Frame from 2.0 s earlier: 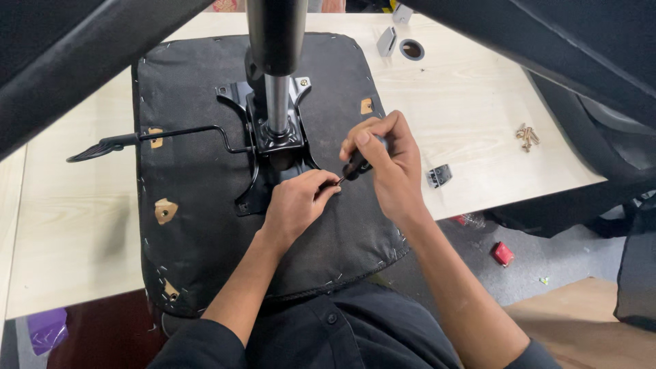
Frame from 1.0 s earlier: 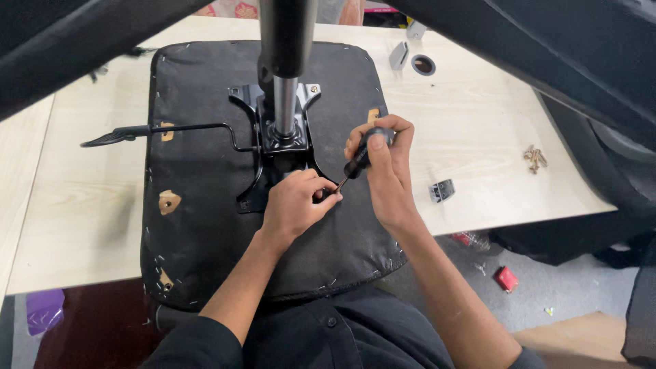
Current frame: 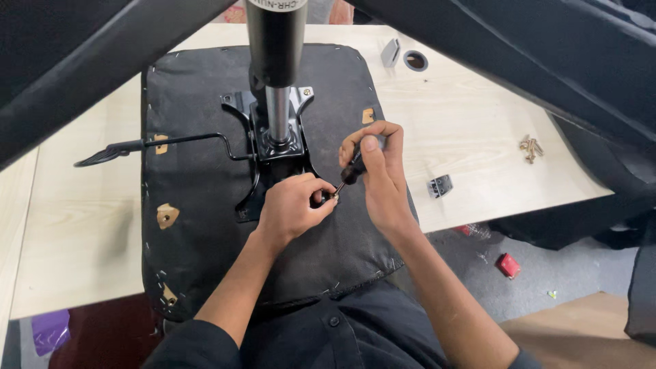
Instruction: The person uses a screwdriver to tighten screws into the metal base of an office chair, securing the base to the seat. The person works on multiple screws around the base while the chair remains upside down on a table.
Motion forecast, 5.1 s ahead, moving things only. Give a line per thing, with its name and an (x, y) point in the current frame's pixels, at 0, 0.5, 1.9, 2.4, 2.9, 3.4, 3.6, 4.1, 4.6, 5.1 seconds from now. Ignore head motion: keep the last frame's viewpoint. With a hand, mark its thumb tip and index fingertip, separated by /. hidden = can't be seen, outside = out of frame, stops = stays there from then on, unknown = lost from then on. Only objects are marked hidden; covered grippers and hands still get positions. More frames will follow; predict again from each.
right hand: (371, 137)/(363, 135) (368, 135)/(366, 134) (366, 133)/(351, 130) (362, 133)/(349, 133) (372, 129)/(357, 128) (373, 126)/(355, 129) (372, 125)/(343, 136) (371, 123)/(345, 133) (371, 130)/(346, 132) (381, 127)/(352, 128)

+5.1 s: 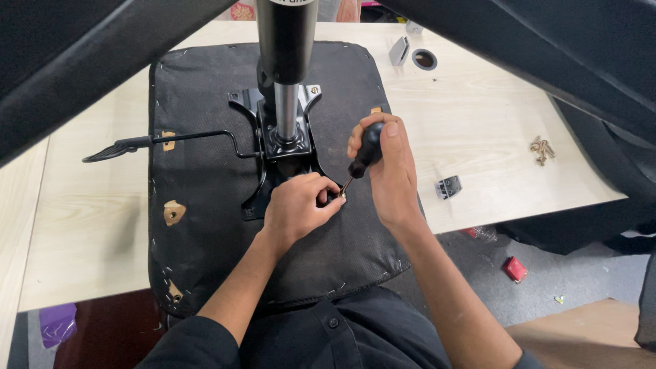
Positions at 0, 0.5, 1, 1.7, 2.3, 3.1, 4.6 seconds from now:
right hand: (393, 125)/(363, 126) (395, 122)/(367, 122) (384, 122)/(357, 126) (390, 125)/(367, 120) (380, 126)/(374, 119) (390, 119)/(364, 122) (375, 123)/(362, 125)

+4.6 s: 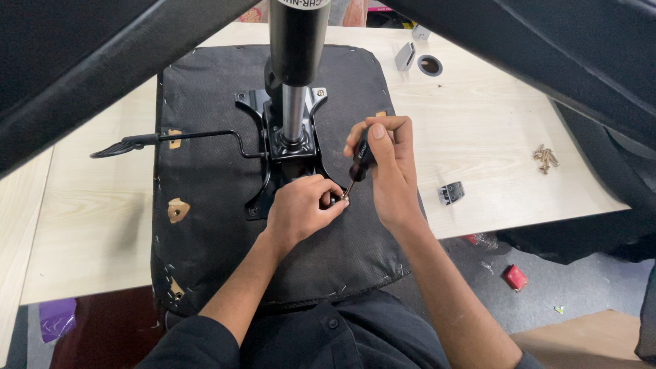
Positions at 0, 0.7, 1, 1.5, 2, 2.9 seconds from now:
right hand: (380, 125)/(367, 127) (395, 125)/(365, 128) (385, 127)/(375, 124) (387, 124)/(381, 125) (389, 122)/(378, 124) (387, 125)/(373, 122)

